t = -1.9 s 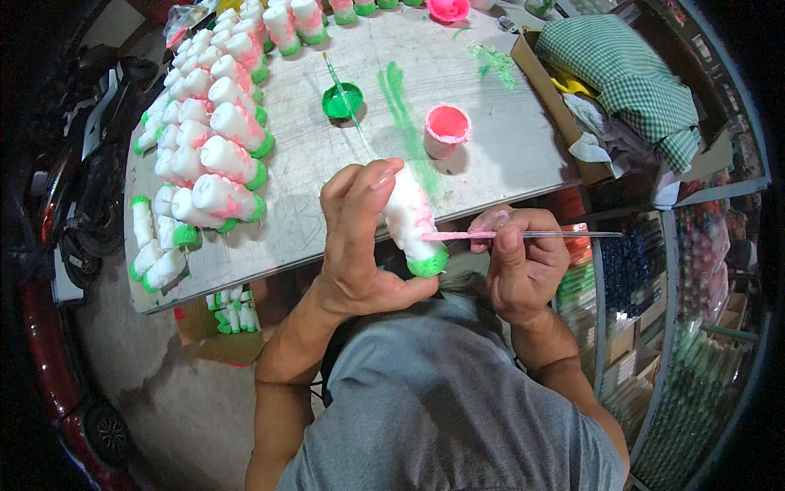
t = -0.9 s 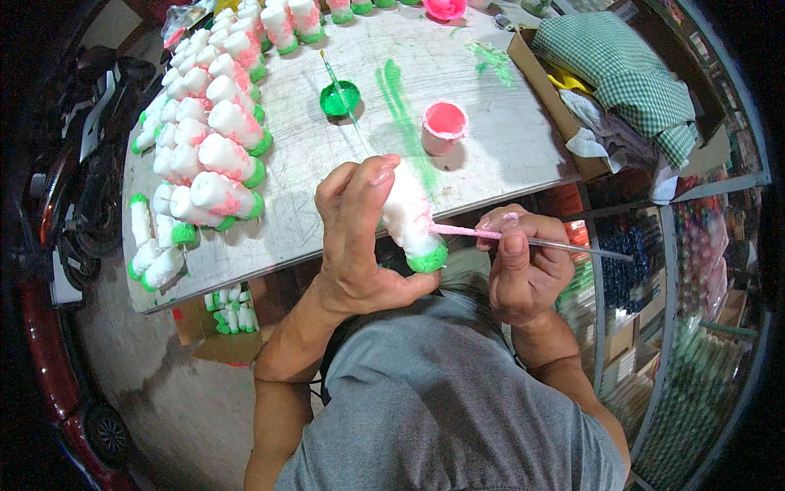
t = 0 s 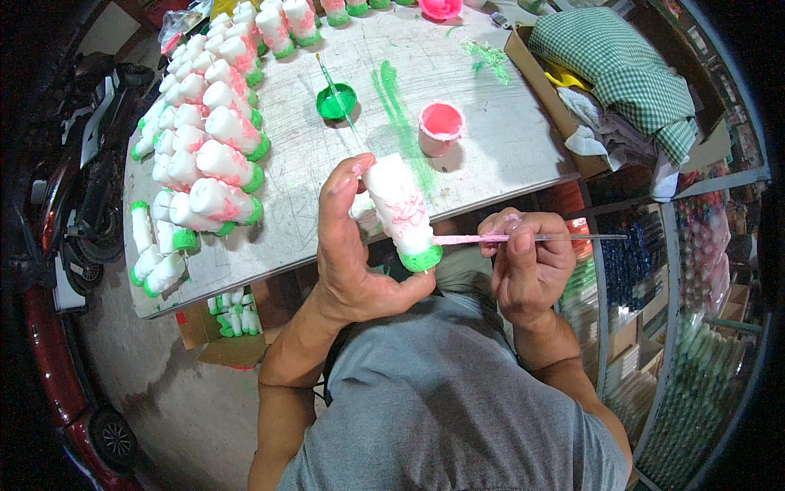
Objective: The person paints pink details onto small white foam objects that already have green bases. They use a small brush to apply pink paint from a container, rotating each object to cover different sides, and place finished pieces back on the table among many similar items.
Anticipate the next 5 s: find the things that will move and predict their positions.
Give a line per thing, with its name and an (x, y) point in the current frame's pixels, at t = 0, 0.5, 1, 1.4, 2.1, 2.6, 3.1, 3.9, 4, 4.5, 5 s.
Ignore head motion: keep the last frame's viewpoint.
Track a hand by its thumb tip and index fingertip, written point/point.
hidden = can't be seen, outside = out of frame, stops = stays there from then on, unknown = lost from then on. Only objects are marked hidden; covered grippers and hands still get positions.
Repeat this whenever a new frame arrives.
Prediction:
white candle-shaped piece with green base: (402, 212) (397, 210) (399, 212) (398, 214) (408, 222) (406, 229) (405, 236) (403, 190) stops
pink-stained paintbrush: (527, 237) (545, 229) (523, 230) (517, 222) (534, 197) (457, 176) (454, 173) (494, 101) (510, 98) (539, 104) (565, 113)
left hand: (419, 253)/(350, 166) (422, 256)/(341, 161) (422, 262)/(340, 162) (421, 268)/(337, 163) (422, 284)/(339, 156) (415, 312)/(318, 144) (409, 283)/(354, 158) (420, 236)/(348, 133) (419, 238)/(347, 132) (419, 240)/(349, 129) (414, 241)/(359, 134)
right hand: (518, 241)/(515, 227) (545, 233)/(536, 220) (519, 234)/(510, 222) (518, 223)/(506, 216) (559, 219)/(537, 194) (429, 298)/(427, 154) (451, 273)/(441, 160) (465, 109)/(473, 108) (486, 102)/(489, 102) (534, 94)/(526, 102) (576, 105)/(555, 102)

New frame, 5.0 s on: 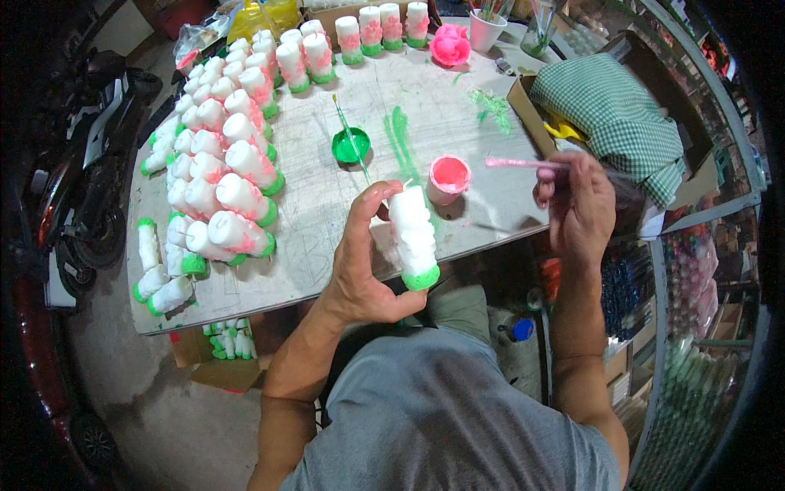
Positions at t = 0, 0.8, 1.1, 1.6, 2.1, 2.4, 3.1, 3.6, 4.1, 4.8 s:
white candle-shaped piece with green base: (413, 237) (409, 238) (408, 238) (408, 239) (409, 240) (409, 240) (396, 229) (398, 231) stops
pink-stained paintbrush: (562, 167) (520, 264) (517, 275) (507, 272) (514, 267) (512, 268) (524, 260) (507, 257) (502, 253) (508, 256)
left hand: (418, 281)/(378, 184) (418, 280)/(362, 188) (416, 276)/(376, 189) (416, 271)/(397, 203) (416, 272)/(398, 203) (415, 272)/(395, 203) (409, 266)/(357, 189) (414, 271)/(352, 193) (415, 273)/(357, 194) (417, 276)/(361, 190)
right hand: (572, 160)/(553, 156) (512, 271)/(516, 254) (505, 278)/(509, 262) (483, 273)/(491, 260) (489, 268)/(494, 258) (491, 267)/(494, 258) (520, 262)/(516, 252) (500, 256)/(498, 249) (489, 253)/(491, 244) (496, 253)/(495, 246)

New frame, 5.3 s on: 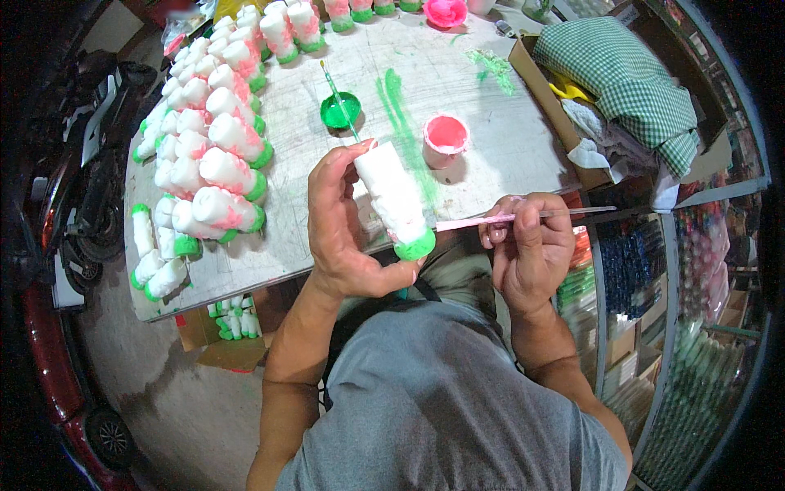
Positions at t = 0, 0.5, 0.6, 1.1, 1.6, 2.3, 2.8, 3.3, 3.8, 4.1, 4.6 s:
pink-stained paintbrush: (525, 215) (511, 208) (515, 206) (509, 209) (566, 179) (514, 104) (533, 217) (510, 252) (519, 263) (515, 258) (526, 189)
left hand: (415, 251)/(344, 145) (418, 253)/(342, 145) (418, 257)/(341, 145) (418, 259)/(340, 143) (413, 252)/(352, 150) (414, 249)/(355, 149) (411, 254)/(342, 145) (412, 249)/(345, 143) (413, 252)/(341, 141) (417, 255)/(340, 139) (423, 266)/(347, 143)
right hand: (529, 215)/(519, 208) (507, 206)/(500, 198) (511, 204)/(504, 197) (507, 204)/(500, 200) (543, 169)/(541, 165) (500, 99)/(512, 104) (533, 219)/(530, 206) (478, 244)/(496, 235) (486, 253)/(500, 245) (490, 253)/(502, 239) (512, 190)/(507, 181)

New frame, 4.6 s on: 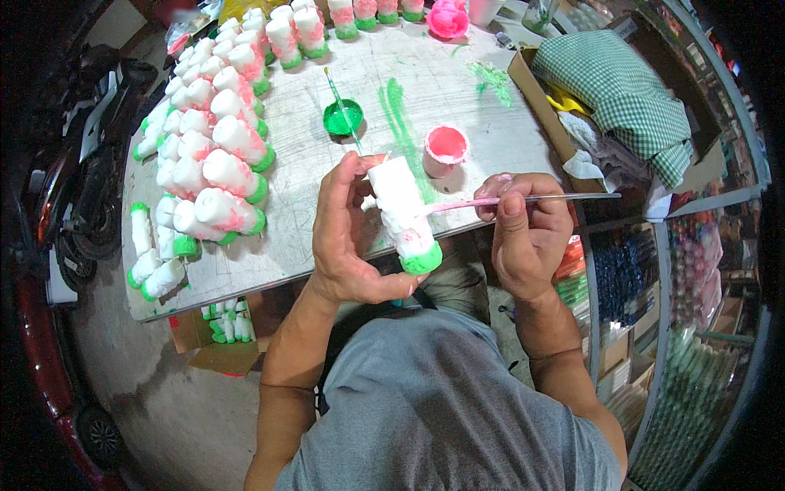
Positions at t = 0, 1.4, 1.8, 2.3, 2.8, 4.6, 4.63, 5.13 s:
pink-stained paintbrush: (522, 199) (508, 195) (513, 192) (525, 243) (526, 220) (531, 260) (529, 260) (537, 244)
left hand: (421, 273)/(351, 151) (417, 280)/(356, 154) (418, 283)/(356, 153) (413, 265)/(358, 156) (417, 261)/(363, 155) (418, 266)/(373, 166) stops
right hand: (509, 200)/(505, 191) (507, 179)/(498, 187) (506, 184)/(499, 187) (484, 237)/(498, 223) (498, 213)/(501, 210) (487, 249)/(501, 241) (487, 248)/(501, 241) (501, 239)/(512, 225)

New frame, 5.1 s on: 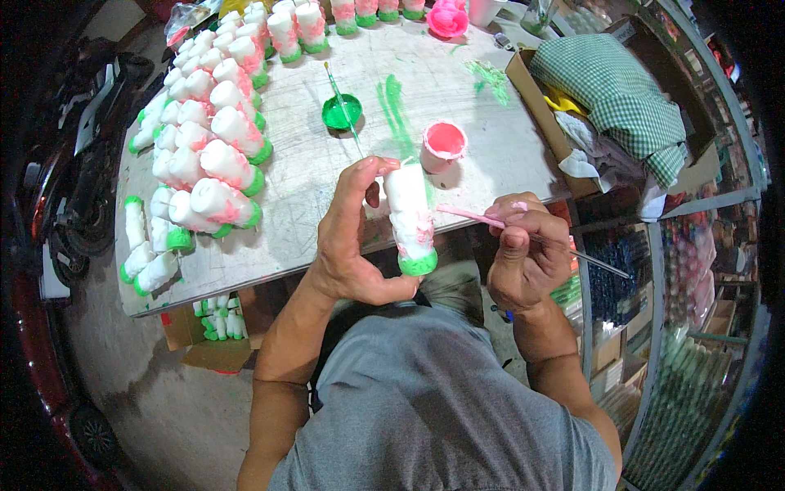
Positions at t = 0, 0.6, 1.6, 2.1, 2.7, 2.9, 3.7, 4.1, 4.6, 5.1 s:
white candle-shaped piece with green base: (411, 220) (418, 221) (403, 204) (403, 204) (402, 205) (402, 206) (406, 206) stops
pink-stained paintbrush: (535, 238) (525, 248) (539, 140) (528, 214) (523, 213) (514, 210) (514, 229) (486, 257) (490, 260) (519, 221)
left hand: (410, 264)/(374, 157) (422, 253)/(400, 174) (421, 241)/(369, 153) (417, 237)/(372, 158) (418, 237)/(370, 157) (417, 240)/(366, 155) (421, 237)/(380, 174) (420, 237)/(381, 172) (419, 236)/(389, 174) (421, 237)/(389, 171)
right hand: (499, 233)/(510, 219) (494, 236)/(507, 228) (509, 139)/(513, 135) (515, 207)/(515, 205) (499, 206)/(502, 203) (494, 205)/(495, 203) (477, 220)/(488, 211) (442, 249)/(463, 241) (452, 247)/(468, 235) (483, 214)/(487, 206)

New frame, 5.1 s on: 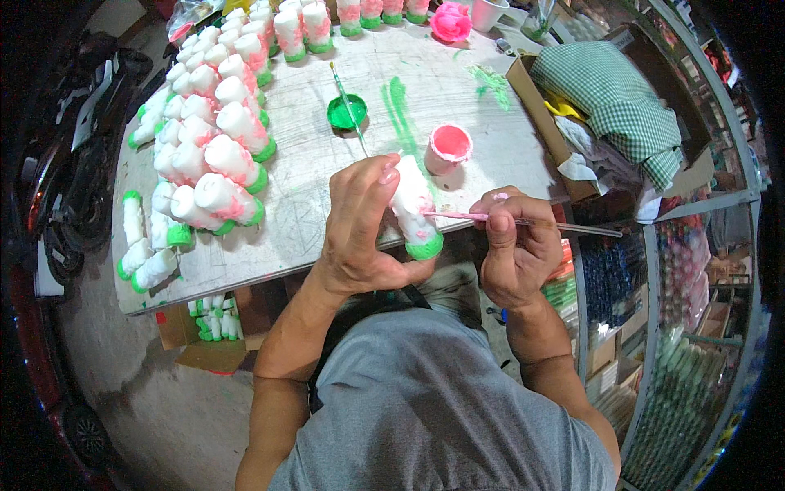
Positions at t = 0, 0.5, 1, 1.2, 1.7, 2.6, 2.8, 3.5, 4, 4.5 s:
pink-stained paintbrush: (522, 221) (520, 192) (513, 199) (511, 202) (516, 197) (518, 196) (519, 196) (519, 254) stops
left hand: (425, 237)/(399, 169) (415, 253)/(401, 163) (416, 257)/(401, 168) (417, 257)/(400, 167) (417, 257)/(405, 167) (418, 254)/(403, 164) stops
right hand: (488, 213)/(492, 206) (499, 191)/(494, 192) (491, 197)/(485, 191) (491, 205)/(489, 196) (493, 199)/(487, 193) (508, 195)/(497, 189) (511, 198)/(499, 190) (483, 245)/(500, 232) (476, 247)/(492, 236) (470, 248)/(483, 240)

